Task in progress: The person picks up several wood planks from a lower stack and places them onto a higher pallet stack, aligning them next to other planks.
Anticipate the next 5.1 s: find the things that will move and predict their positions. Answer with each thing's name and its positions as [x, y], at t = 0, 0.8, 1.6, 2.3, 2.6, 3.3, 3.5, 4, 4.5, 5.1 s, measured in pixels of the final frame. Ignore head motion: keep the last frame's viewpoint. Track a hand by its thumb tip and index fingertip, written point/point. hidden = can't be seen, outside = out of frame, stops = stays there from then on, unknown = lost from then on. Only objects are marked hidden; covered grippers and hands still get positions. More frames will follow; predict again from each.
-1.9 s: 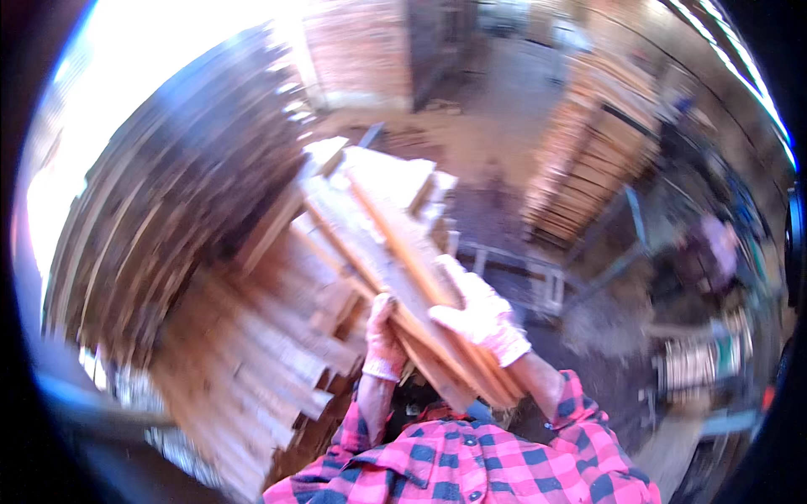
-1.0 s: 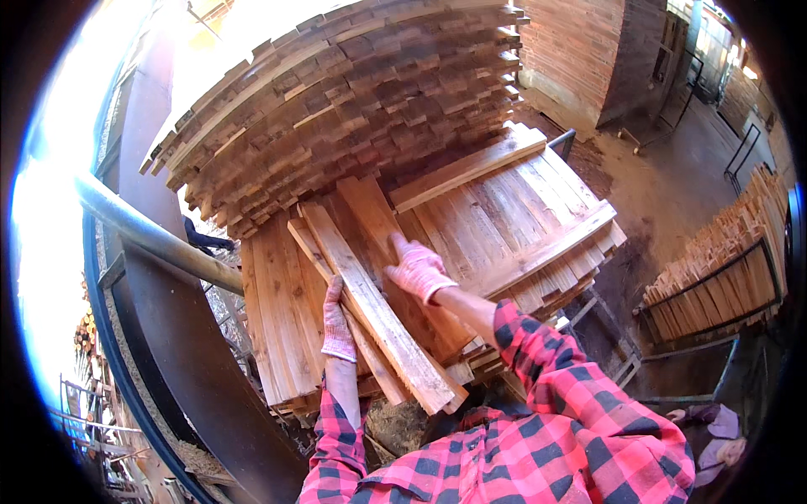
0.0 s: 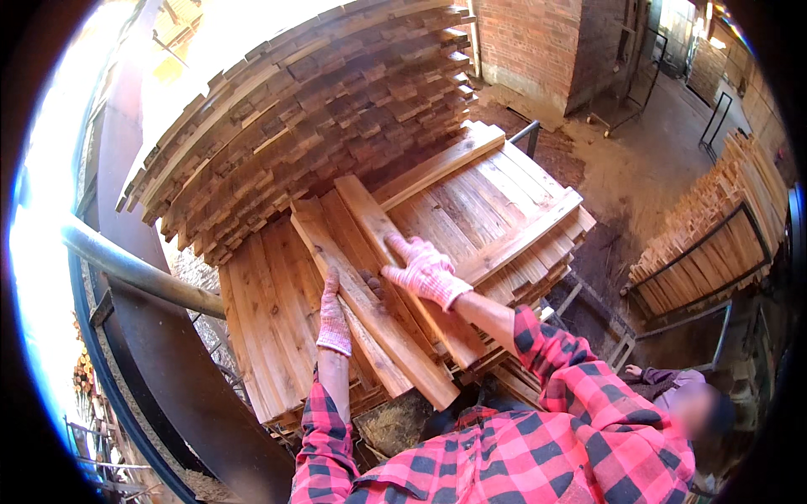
bundle of wood planks: [378, 300] [394, 274] [406, 268] [407, 261] [407, 261] [407, 261] [407, 261] hidden hidden hidden
left hand: [332, 270]/[364, 272] [360, 268]/[388, 254] [250, 345]/[248, 353] [329, 317]/[315, 291] [366, 339]/[355, 300] [393, 417]/[394, 385] [435, 437]/[434, 422] [449, 365]/[447, 377] [417, 369]/[429, 360] [447, 358]/[454, 361]
right hand: [384, 271]/[392, 236] [384, 279]/[391, 239] [411, 239]/[426, 218] [447, 336]/[488, 307] [417, 340]/[452, 305] [460, 359]/[493, 345] [473, 392]/[498, 387] [506, 392]/[520, 389] [507, 353]/[506, 358] [505, 355]/[498, 361]

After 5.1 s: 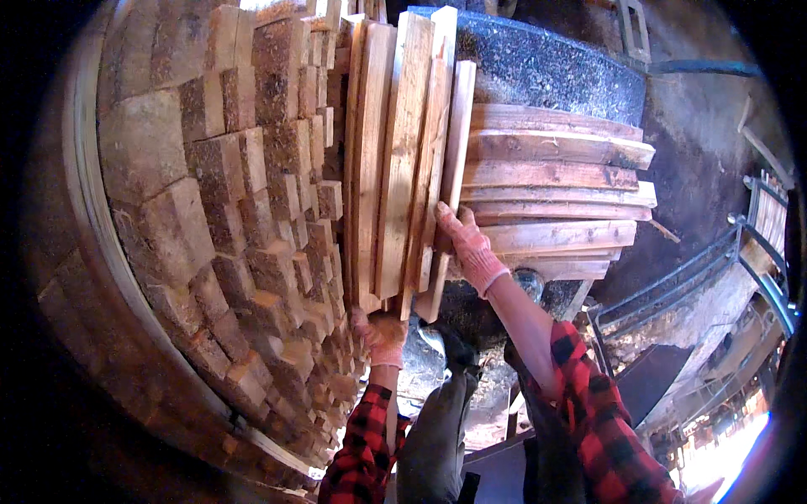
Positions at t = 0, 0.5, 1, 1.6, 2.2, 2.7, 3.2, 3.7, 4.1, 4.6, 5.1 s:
thick bundle of wood planks: [406, 170] [459, 161] [460, 162] [455, 171] [438, 194] [489, 233] outside [538, 490] hidden hidden hidden
left hand: [354, 308]/[376, 286] [464, 307]/[441, 300] [429, 227]/[378, 208] [416, 264]/[401, 251] [420, 247]/[424, 233] [457, 291]/[462, 270] [443, 475]/[435, 417] [514, 445]/[497, 394] unknown
right hand: [442, 207]/[449, 209] [505, 209]/[510, 187] [500, 206]/[503, 182] [457, 258]/[500, 198] [473, 265]/[496, 221] [499, 292]/[522, 239] [505, 476]/[514, 416] [559, 432]/[556, 369] unknown

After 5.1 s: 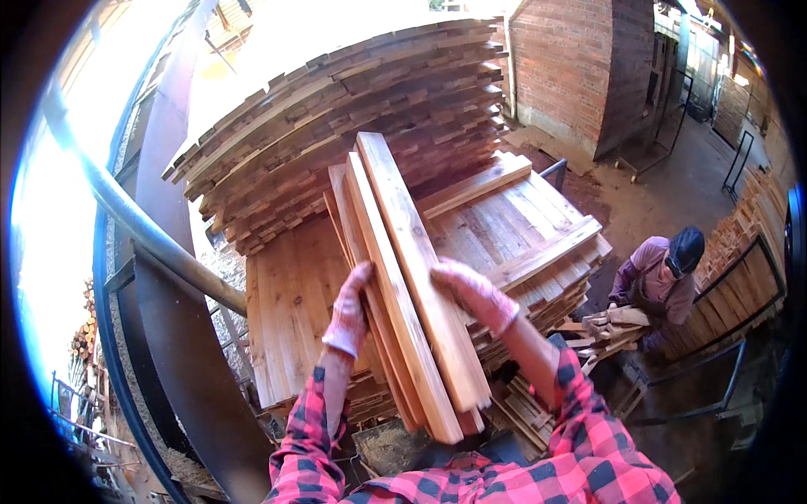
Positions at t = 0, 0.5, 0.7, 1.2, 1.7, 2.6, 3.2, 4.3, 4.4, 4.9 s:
thick bundle of wood planks: [403, 283] [397, 290] [392, 292] [385, 298] [386, 304] [383, 300] [377, 296] [373, 299] [376, 303] [365, 320]
left hand: [363, 269]/[377, 264] [351, 266]/[364, 262] [343, 271]/[355, 266] [329, 278]/[352, 270] [321, 280]/[343, 272] [310, 286]/[330, 276] [311, 286]/[327, 279] [313, 281]/[345, 269] [315, 288]/[343, 279] [314, 305]/[331, 301]
right hand: [429, 274]/[419, 264] [407, 267]/[433, 239] [407, 270]/[437, 238] [370, 321]/[397, 265] [383, 308]/[390, 259] [405, 278]/[423, 254] [430, 250]/[432, 238] [387, 286]/[396, 252] [384, 292]/[390, 258] [373, 308]/[376, 289]

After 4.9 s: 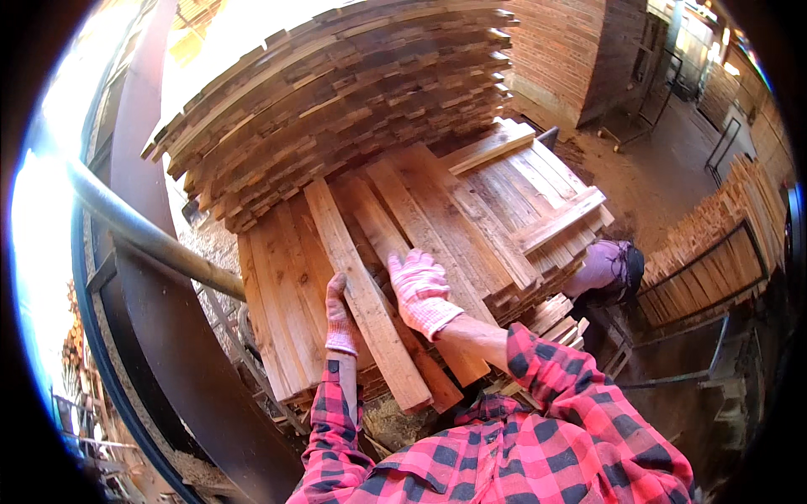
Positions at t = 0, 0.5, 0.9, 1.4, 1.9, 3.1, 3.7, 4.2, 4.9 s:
thick bundle of wood planks: [397, 287] [466, 245] [506, 251] [531, 252] [476, 249] hidden hidden [498, 250] [511, 226]
left hand: [341, 274]/[358, 268] [455, 250]/[459, 245] [517, 265]/[515, 255] [509, 250]/[507, 233] [363, 249]/[392, 223] [560, 229]/[557, 229] [611, 262]/[606, 261] [430, 207]/[436, 203] [462, 215]/[468, 218]
right hand: [406, 275]/[406, 254] [375, 283]/[382, 261] [371, 283]/[387, 251] [386, 259]/[379, 225] [508, 229]/[501, 195] [515, 261]/[525, 240] [563, 312]/[577, 299] [490, 239]/[497, 212] [491, 231]/[489, 200]

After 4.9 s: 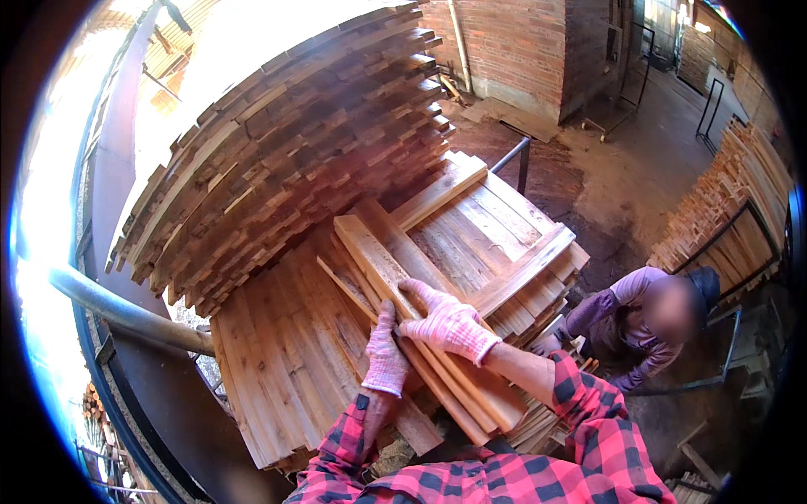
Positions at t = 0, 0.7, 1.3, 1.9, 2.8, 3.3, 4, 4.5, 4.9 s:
thick bundle of wood planks: [422, 321] [414, 325] [457, 251] [460, 282] stops
bundle of narrow wood planks: hidden hidden hidden hidden [545, 444] [527, 398] [543, 426] [537, 419] [533, 438]
left hand: [380, 304]/[395, 298] [368, 292]/[395, 289] [432, 285]/[406, 259] [336, 319]/[300, 304] [487, 418]/[479, 397] [497, 430]/[494, 418] [487, 404]/[486, 385] [496, 438]/[493, 424] [490, 429]/[484, 406]
right hand: [403, 326]/[406, 283] [391, 308]/[406, 269] [468, 239]/[461, 220] [385, 307]/[384, 271] [538, 444]/[535, 447] [521, 410]/[519, 418] [532, 432]/[531, 432] [532, 421]/[530, 419] [530, 439]/[527, 439]

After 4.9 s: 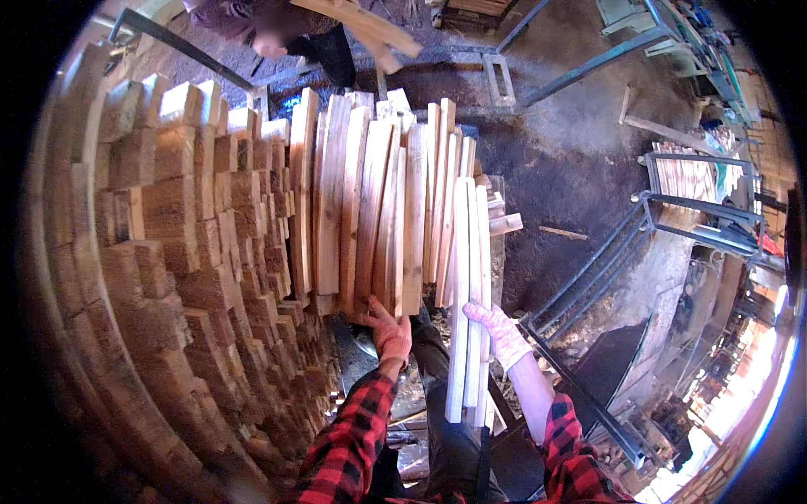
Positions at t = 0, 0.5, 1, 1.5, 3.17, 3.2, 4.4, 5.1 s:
bundle of narrow wood planks: [469, 296] [403, 356] [480, 358] hidden hidden hidden hidden [508, 287]
left hand: [408, 315]/[369, 298] [414, 346]/[414, 334] [494, 411]/[463, 388] unknown
right hand: [466, 309]/[464, 300] [397, 334]/[389, 330] [487, 389]/[475, 377] unknown

